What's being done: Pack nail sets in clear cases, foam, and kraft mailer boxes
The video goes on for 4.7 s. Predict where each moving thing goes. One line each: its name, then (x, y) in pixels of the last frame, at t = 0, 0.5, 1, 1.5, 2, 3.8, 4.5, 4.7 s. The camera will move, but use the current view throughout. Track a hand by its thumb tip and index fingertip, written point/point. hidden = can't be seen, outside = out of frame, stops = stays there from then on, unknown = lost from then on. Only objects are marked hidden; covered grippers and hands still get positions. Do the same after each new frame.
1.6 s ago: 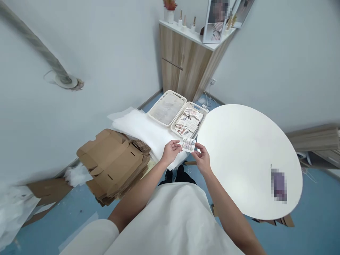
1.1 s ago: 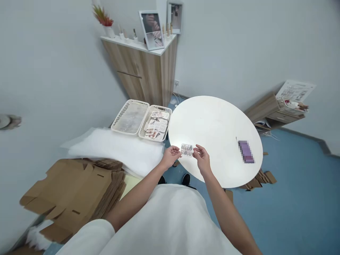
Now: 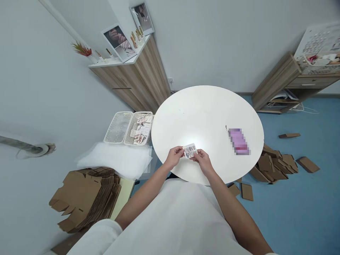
press-on nail set card: (190, 151) (185, 153) (172, 150) (160, 143) (161, 142) (161, 136) stops
left hand: (185, 151)/(186, 152) (180, 150)/(182, 147) (171, 155)/(169, 146) (159, 149)/(159, 142) (160, 149)/(159, 141) (129, 181)/(130, 173) (104, 155)/(105, 151) (108, 145)/(107, 139)
right hand: (195, 154)/(194, 153) (189, 161)/(188, 151) (175, 155)/(174, 146) (164, 147)/(163, 139) (161, 147)/(166, 140) unknown

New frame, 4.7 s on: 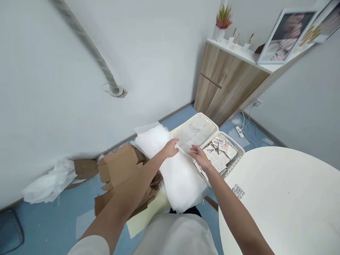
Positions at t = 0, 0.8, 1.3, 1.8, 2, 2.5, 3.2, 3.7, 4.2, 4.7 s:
clear hinged plastic case: hidden (187, 136) (186, 150) (201, 209) (225, 245) outside outside outside outside outside
left hand: (179, 149)/(180, 139) (182, 139)/(183, 132) (180, 155)/(178, 149) (192, 216)/(191, 209) (216, 249)/(214, 238) outside outside outside outside outside
right hand: (190, 153)/(191, 146) (188, 141)/(192, 137) (190, 158)/(195, 156) (207, 232)/(214, 219) outside outside outside outside outside outside

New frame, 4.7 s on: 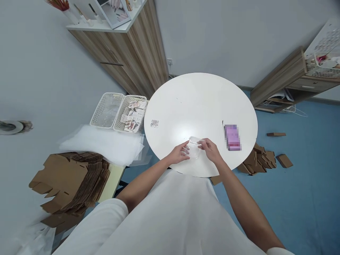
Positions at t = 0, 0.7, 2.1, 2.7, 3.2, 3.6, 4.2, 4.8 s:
press-on nail set card: (155, 123) (155, 123) (155, 123) (156, 124) (156, 126) (165, 133) (191, 146) (192, 147)
clear hinged plastic case: (194, 147) (189, 147) (191, 140) stops
left hand: (191, 159)/(190, 142) (188, 157)/(187, 143) (158, 137)/(157, 132) (153, 129)/(153, 119) (153, 131)/(154, 121) (161, 137)/(164, 127) (187, 152)/(188, 141) (188, 153)/(186, 141)
right hand: (201, 144)/(199, 143) (193, 154)/(195, 145) (173, 139)/(174, 134) (159, 129)/(162, 120) (160, 131)/(161, 123) (169, 139)/(172, 128) (195, 153)/(195, 142) (195, 153)/(197, 142)

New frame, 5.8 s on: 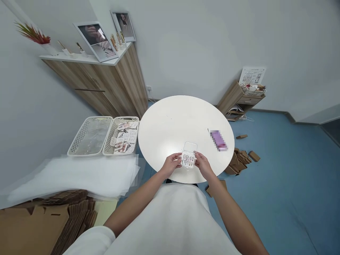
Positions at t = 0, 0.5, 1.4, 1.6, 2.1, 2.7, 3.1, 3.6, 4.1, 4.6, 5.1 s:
press-on nail set card: (188, 159) (188, 161) (187, 158) (190, 157) (194, 157) (181, 154) (159, 147) (149, 139) stops
clear hinged plastic case: (189, 156) (188, 160) (187, 158) (190, 156) (194, 157) (181, 154) (159, 147) (149, 139) stops
left hand: (182, 160)/(182, 155) (181, 159)/(182, 155) (183, 162)/(180, 155) (183, 160)/(176, 153) (191, 162)/(188, 160) (179, 162)/(175, 155) (158, 154)/(154, 148) (150, 146)/(144, 141) (150, 147)/(144, 141) (150, 176)/(148, 172) (135, 194)/(131, 189)
right hand: (196, 154)/(193, 152) (196, 157)/(193, 154) (194, 161)/(194, 157) (196, 159)/(196, 156) (200, 159)/(200, 156) (186, 156)/(187, 153) (163, 149)/(166, 145) (150, 141)/(152, 138) (151, 143)/(156, 137) (156, 164)/(156, 161) (142, 178)/(142, 176)

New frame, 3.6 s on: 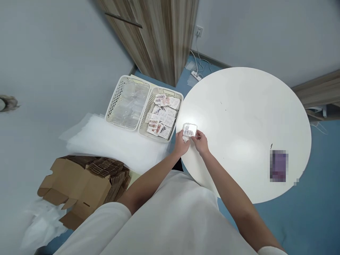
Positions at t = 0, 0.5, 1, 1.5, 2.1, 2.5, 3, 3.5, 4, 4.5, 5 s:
white foam sheet: (130, 149) (130, 149) (130, 149) (130, 149) (130, 149) (134, 148) (130, 147) (139, 154) (190, 161) (219, 159) (223, 158)
left hand: (188, 141)/(183, 130) (188, 142)/(183, 130) (183, 176)/(180, 167) (164, 185)/(160, 176) (151, 169)/(148, 156) (151, 170)/(148, 158) (148, 169)/(142, 157) (161, 179)/(159, 173) (187, 172)/(181, 163) (210, 163)/(206, 153) (216, 160)/(211, 149)
right hand: (192, 137)/(194, 131) (192, 140)/(198, 131) (193, 169)/(191, 162) (175, 178)/(174, 172) (143, 166)/(143, 157) (138, 163)/(142, 153) (133, 159)/(140, 144) (146, 155)/(145, 144) (221, 172)/(219, 166) (241, 187)/(238, 179) (237, 184)/(237, 176)

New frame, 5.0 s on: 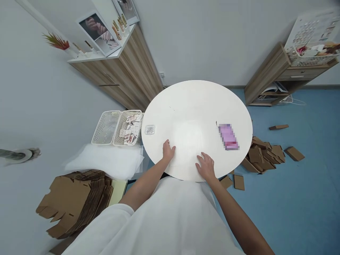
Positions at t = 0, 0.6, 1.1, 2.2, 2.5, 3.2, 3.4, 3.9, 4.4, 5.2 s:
press-on nail set card: (150, 130) (150, 130) (150, 130) (165, 136) (186, 147) (190, 156) (190, 156) (190, 156) (190, 156) (191, 159)
clear hinged plastic case: (150, 130) (150, 130) (150, 130) (165, 135) (186, 147) (190, 156) (190, 156) (190, 156) (190, 156) (191, 159)
left hand: (174, 147)/(169, 140) (179, 161)/(181, 152) (165, 148)/(161, 140) (157, 142)/(155, 134) (174, 155)/(175, 146) (181, 164)/(182, 155) (181, 168)/(182, 160) (175, 172)/(177, 170) (175, 163)/(176, 163) (180, 170)/(183, 165)
right hand: (198, 163)/(197, 157) (194, 160)/(195, 153) (177, 149)/(179, 143) (162, 142)/(164, 135) (186, 154)/(184, 148) (194, 163)/(193, 157) (194, 168)/(194, 165) (192, 174)/(191, 175) (193, 167)/(194, 170) (188, 170)/(187, 166)

